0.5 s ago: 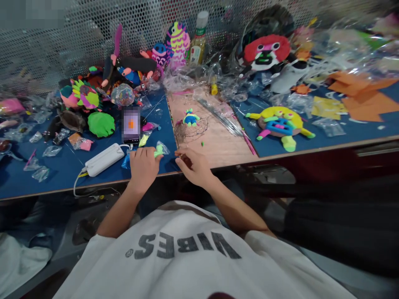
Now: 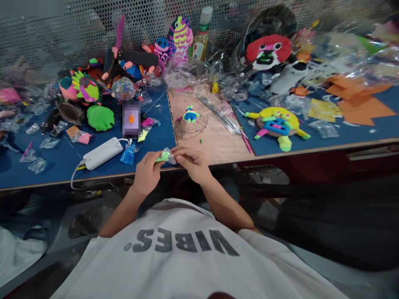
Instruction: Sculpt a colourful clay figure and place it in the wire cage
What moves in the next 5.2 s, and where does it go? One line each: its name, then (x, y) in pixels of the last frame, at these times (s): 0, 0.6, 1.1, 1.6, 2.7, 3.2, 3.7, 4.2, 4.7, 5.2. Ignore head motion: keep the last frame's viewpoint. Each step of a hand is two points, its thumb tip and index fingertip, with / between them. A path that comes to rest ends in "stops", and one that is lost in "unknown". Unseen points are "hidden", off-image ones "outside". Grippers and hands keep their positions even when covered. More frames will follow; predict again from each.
small bag of light green clay: (166, 156) (177, 164) (170, 156) (158, 146) stops
thin metal wire: hidden hidden hidden hidden hidden hidden hidden hidden (258, 167) (197, 194)
left hand: (160, 160)/(165, 154) (168, 165)/(179, 158) (163, 157)/(168, 152) (158, 149)/(154, 139) (157, 151)/(154, 143) (158, 150)/(155, 142) (158, 149)/(154, 141) (158, 150)/(155, 142) (162, 162)/(162, 160) (181, 171)/(185, 169)
right hand: (176, 157)/(173, 159) (179, 164)/(179, 162) (182, 157)/(181, 152) (226, 121)/(227, 121) (239, 118)/(242, 123) (245, 125)/(246, 129) (241, 130)/(243, 132) (246, 125)/(245, 130) (263, 163)/(266, 165) (204, 208)/(205, 207)

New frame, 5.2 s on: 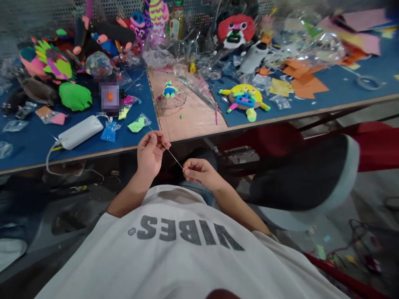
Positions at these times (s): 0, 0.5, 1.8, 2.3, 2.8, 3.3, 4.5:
thin metal wire: (175, 158) (173, 169) (164, 142) (168, 146) (168, 148) (165, 150) (162, 154)
left hand: (157, 132)/(162, 135) (165, 147)/(163, 146) (165, 135)/(161, 136) (169, 146)/(166, 143) (160, 143)/(160, 140) (160, 146)/(162, 148) (162, 146)/(160, 149)
right hand: (182, 171)/(184, 173) (171, 171)/(171, 167) (170, 146)/(161, 147) (174, 148)/(168, 149) (173, 150)/(170, 151) (168, 151)/(165, 153) (162, 156)/(163, 159)

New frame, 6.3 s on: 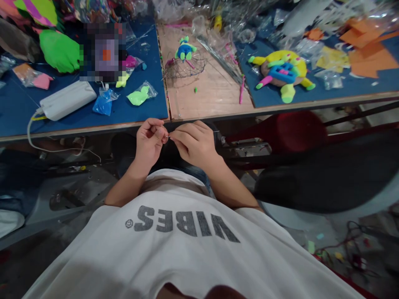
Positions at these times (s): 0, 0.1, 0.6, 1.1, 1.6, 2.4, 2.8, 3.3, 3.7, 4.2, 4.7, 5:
thin metal wire: (170, 135) (168, 136) (166, 137) (165, 137) (173, 129) (165, 117) (172, 124) (173, 131) (177, 128) (179, 126) (175, 130) (174, 130)
left hand: (164, 128)/(160, 127) (163, 128)/(158, 133) (166, 131)/(158, 135) (164, 128)/(156, 131) (155, 125)/(157, 122) (165, 130)/(165, 131) (173, 134)/(170, 137) (173, 137)/(169, 144) (172, 137)/(169, 145) (169, 135)/(169, 143) (165, 142)/(166, 146) (167, 141)/(164, 145)
right hand: (175, 137)/(169, 138) (174, 138)/(167, 139) (172, 138)/(163, 141) (174, 135)/(163, 139) (183, 130)/(180, 132) (180, 124)/(175, 124) (173, 124)/(177, 130) (172, 129)/(176, 133) (180, 122)/(183, 128) (188, 121)/(190, 129) (185, 126)/(185, 134) (186, 128)/(184, 135)

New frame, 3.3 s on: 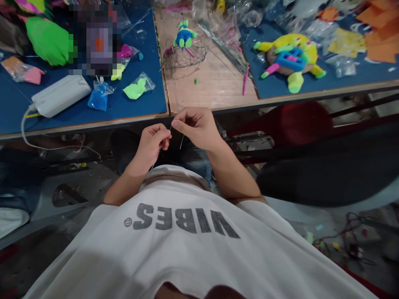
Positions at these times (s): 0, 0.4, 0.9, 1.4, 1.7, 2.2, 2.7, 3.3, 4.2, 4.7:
thin metal wire: (171, 125) (176, 123) (178, 120) (173, 125) (172, 125) (177, 123) (178, 126) (172, 136) (171, 137) (175, 137)
left hand: (172, 132)/(167, 139) (170, 132)/(168, 141) (167, 131)/(167, 139) (163, 138)/(164, 142) (165, 136)/(163, 141) (172, 134)/(168, 137) (170, 135)/(169, 139) (172, 139)/(168, 145) (175, 138)/(168, 143) (182, 154)/(176, 149)
right hand: (170, 124)/(174, 128) (179, 116)/(183, 123) (187, 114)/(189, 123) (185, 120)/(184, 129) (185, 122)/(184, 130) (189, 119)/(187, 126) (190, 123)/(188, 129) (171, 138)/(171, 137) (170, 136)/(175, 137) (177, 138)/(176, 137)

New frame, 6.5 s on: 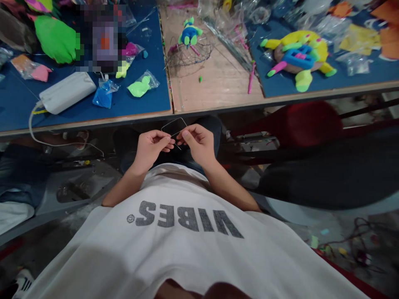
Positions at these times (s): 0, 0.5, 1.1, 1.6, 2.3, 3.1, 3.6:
left hand: (172, 137)/(171, 138) (170, 135)/(170, 139) (181, 145)/(178, 150) (178, 144)/(176, 148) (179, 144)/(176, 148) (176, 140)/(173, 144) (180, 144)/(177, 147)
right hand: (183, 132)/(181, 135) (179, 146)/(178, 148) (185, 142)/(179, 144) (185, 139)/(184, 139) (185, 142)/(181, 139) (186, 131)/(186, 125) (185, 132)/(187, 134)

